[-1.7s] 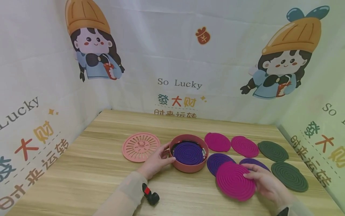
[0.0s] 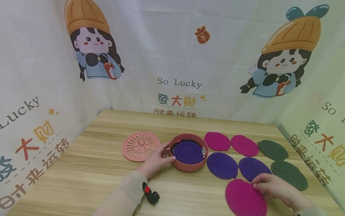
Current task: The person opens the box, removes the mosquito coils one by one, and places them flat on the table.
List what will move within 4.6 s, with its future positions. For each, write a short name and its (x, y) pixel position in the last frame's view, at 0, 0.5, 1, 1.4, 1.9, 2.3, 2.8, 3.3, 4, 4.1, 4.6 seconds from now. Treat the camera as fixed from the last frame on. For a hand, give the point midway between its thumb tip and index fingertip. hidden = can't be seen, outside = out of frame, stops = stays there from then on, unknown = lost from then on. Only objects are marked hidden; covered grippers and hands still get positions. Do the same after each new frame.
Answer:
magenta mosquito coil: (246, 199) (256, 195) stops
right hand: (244, 180) (242, 179) (222, 154) (203, 141) (193, 134) (188, 135) (186, 137) (184, 137) (186, 133) stops

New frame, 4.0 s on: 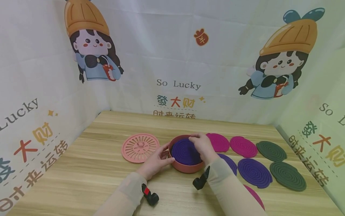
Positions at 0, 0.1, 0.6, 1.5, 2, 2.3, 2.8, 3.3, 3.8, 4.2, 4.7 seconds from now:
purple mosquito coil: (186, 152) (186, 152) (186, 151) (185, 151) (185, 151) (185, 151) (185, 150) (185, 150) (186, 150) (188, 147) (189, 144)
right hand: (185, 135) (185, 134) (187, 134) (188, 137) (188, 137) (188, 137) (187, 138) (187, 139) (188, 139) (191, 137) (194, 136)

